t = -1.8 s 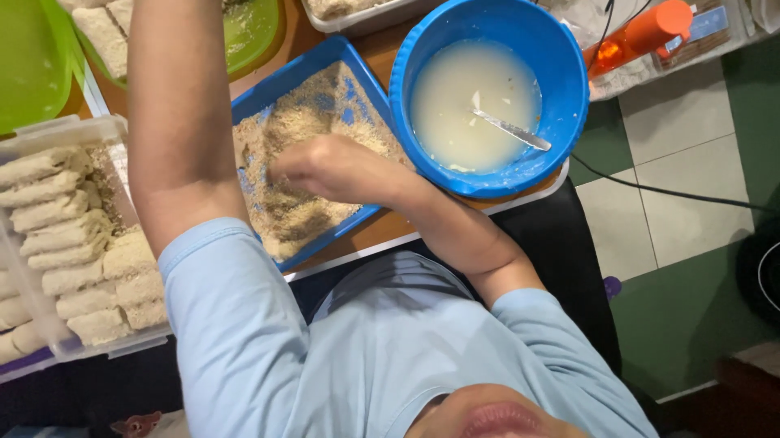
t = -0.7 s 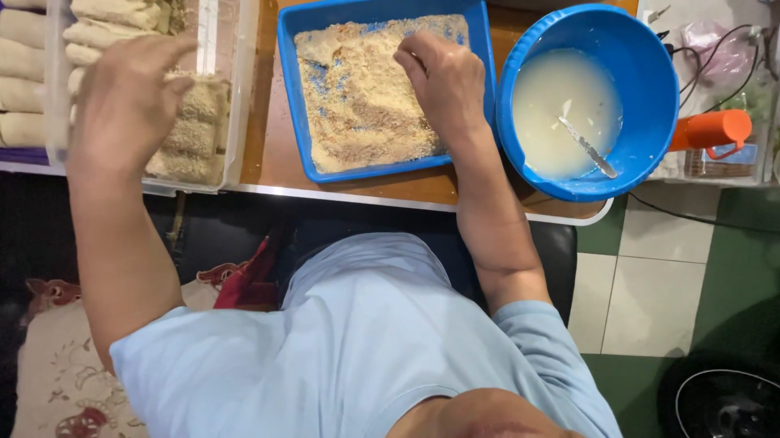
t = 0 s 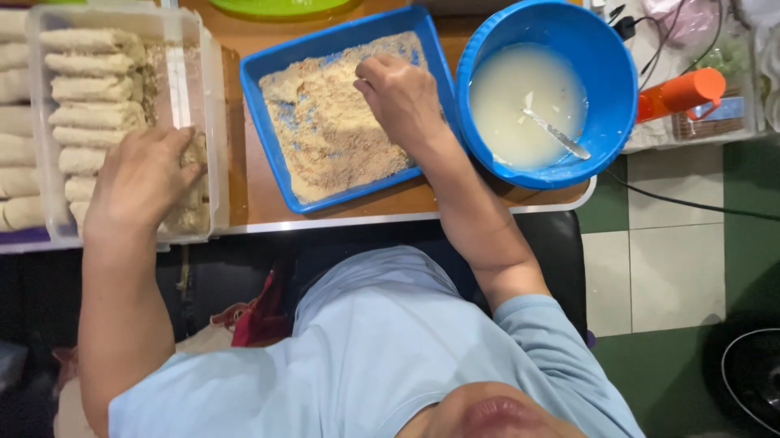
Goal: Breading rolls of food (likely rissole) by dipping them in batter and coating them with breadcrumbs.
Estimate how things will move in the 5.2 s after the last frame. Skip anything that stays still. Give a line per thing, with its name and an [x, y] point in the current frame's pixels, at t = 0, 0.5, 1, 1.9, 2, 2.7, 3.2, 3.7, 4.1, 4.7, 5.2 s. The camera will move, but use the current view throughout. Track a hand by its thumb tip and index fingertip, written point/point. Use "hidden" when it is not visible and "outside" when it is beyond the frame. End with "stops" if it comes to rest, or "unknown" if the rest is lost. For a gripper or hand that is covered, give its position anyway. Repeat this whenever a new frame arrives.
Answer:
breaded roll: [193, 148] [190, 153] [189, 136] [242, 113] [280, 98] [365, 76] [374, 68] [374, 68] [370, 63] [361, 61] [368, 72]
left hand: [199, 167]/[192, 133] [200, 178]/[191, 137] [188, 136]/[183, 120] [261, 130]/[228, 109] [299, 116]/[265, 92] [378, 98]/[355, 25] [371, 86]/[362, 56] [367, 84]/[360, 58] [354, 74]/[356, 51] [348, 76]/[342, 41] [368, 91]/[351, 48]
right hand: [355, 81]/[362, 76] [358, 75]/[368, 73] [358, 77]/[369, 74] [361, 80]/[369, 76] [364, 83]/[370, 78] [366, 78]/[366, 60] [390, 68]/[388, 46] [387, 71]/[383, 51] [382, 72]/[381, 51] [379, 77]/[378, 45] [379, 79]/[378, 51]

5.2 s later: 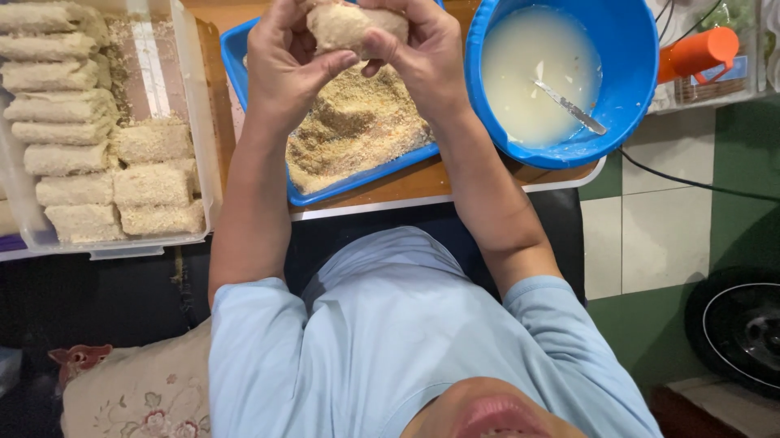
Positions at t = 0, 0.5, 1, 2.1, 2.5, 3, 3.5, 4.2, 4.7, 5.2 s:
left hand: [359, 53]/outside [304, 24]/[315, 5] [326, 41]/[325, 16] [354, 38]/[329, 11] [341, 33]/[327, 13] [332, 29]/[325, 16] [326, 26]/outside [294, 17]/[310, 13] [321, 28]/[324, 18] [337, 37]/[331, 5]

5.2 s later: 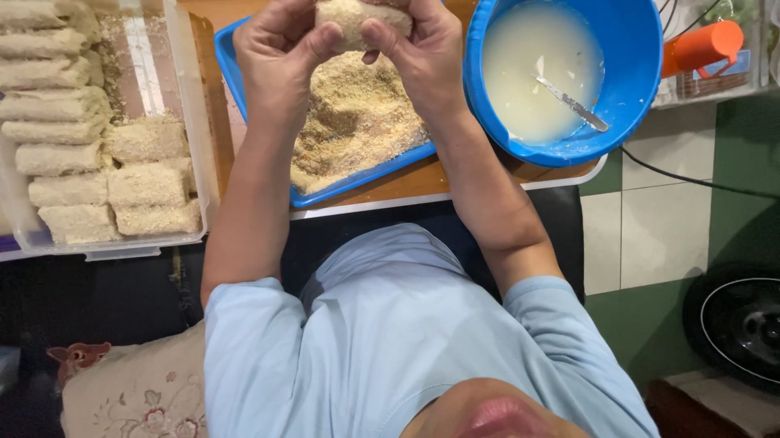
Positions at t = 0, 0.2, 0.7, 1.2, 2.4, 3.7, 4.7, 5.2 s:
breaded roll: [362, 22] [358, 18] [339, 17] [343, 20] [351, 18] [332, 19] [350, 15] [350, 29]
left hand: [337, 29]/outside [328, 25]/[323, 2] [320, 27]/outside [321, 28]/outside [318, 39]/outside [313, 22]/outside [313, 23]/outside [311, 34]/[315, 5]
right hand: [372, 27]/outside [370, 32]/outside [386, 30]/outside [386, 19]/outside [376, 24]/[368, 5] [380, 17]/outside [365, 25]/outside [362, 34]/[356, 7]

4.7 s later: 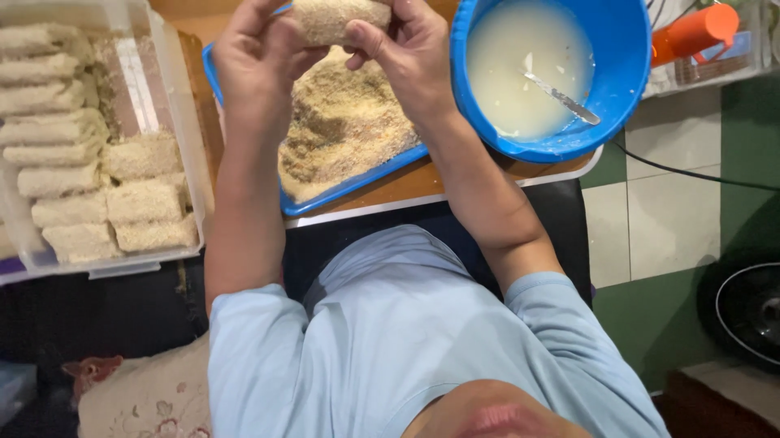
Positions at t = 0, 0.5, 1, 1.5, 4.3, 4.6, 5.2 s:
breaded roll: [340, 18] [340, 32] [342, 26] [338, 34] hidden hidden hidden
left hand: [302, 29]/outside [301, 40]/[304, 11] [307, 29]/[306, 1] [327, 38]/[313, 2] [387, 24]/outside [353, 25]/[352, 9] [292, 25]/[331, 4]
right hand: [355, 28]/outside [352, 37]/[345, 10] [354, 34]/[350, 11] [334, 48]/outside unknown

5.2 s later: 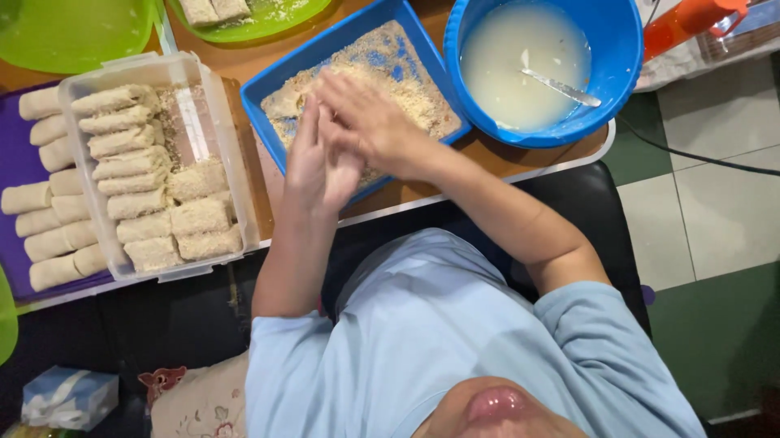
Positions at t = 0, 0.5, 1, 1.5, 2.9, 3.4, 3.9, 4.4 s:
breaded roll: [200, 218] [200, 218] [200, 218] [200, 218] [211, 204] [209, 209] [211, 210] [202, 204]
left hand: [307, 101]/[338, 77] [324, 105]/[320, 64] [325, 80]/[294, 29] [320, 78]/[305, 41] [221, 206]/[209, 193] [227, 224]/[200, 198] [225, 224]/[207, 193] [205, 214]/[189, 202]
right hand: [332, 144]/[316, 87] [351, 79]/[341, 58] [325, 59]/[341, 57] [340, 71]/[343, 67] [337, 56]/[333, 50] [341, 57]/[337, 53] stops

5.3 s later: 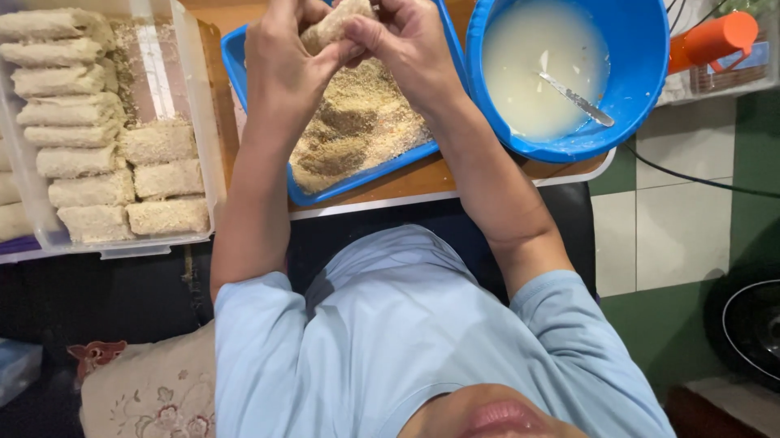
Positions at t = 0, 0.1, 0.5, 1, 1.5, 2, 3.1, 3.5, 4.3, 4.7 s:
breaded roll: [336, 26] [338, 20] [343, 20] [317, 14] [311, 18] [310, 19] [340, 26] [340, 26] [338, 11] [341, 20]
left hand: [357, 38]/[323, 8] [360, 44]/[323, 7] [345, 38]/[330, 8] [314, 14]/[305, 11] [316, 18]/[296, 8] [313, 19]/[301, 29] [341, 43]/[325, 33] [341, 44]/[325, 18] [346, 34]/outside [346, 39]/outside
right hand: [353, 25]/[340, 8] [364, 12]/[351, 9] [370, 13]/[365, 13] [370, 7]/outside [357, 144]/[334, 109] [352, 84]/[352, 71] [356, 35]/[353, 25] [372, 14]/[353, 16] [351, 16]/outside [353, 26]/outside

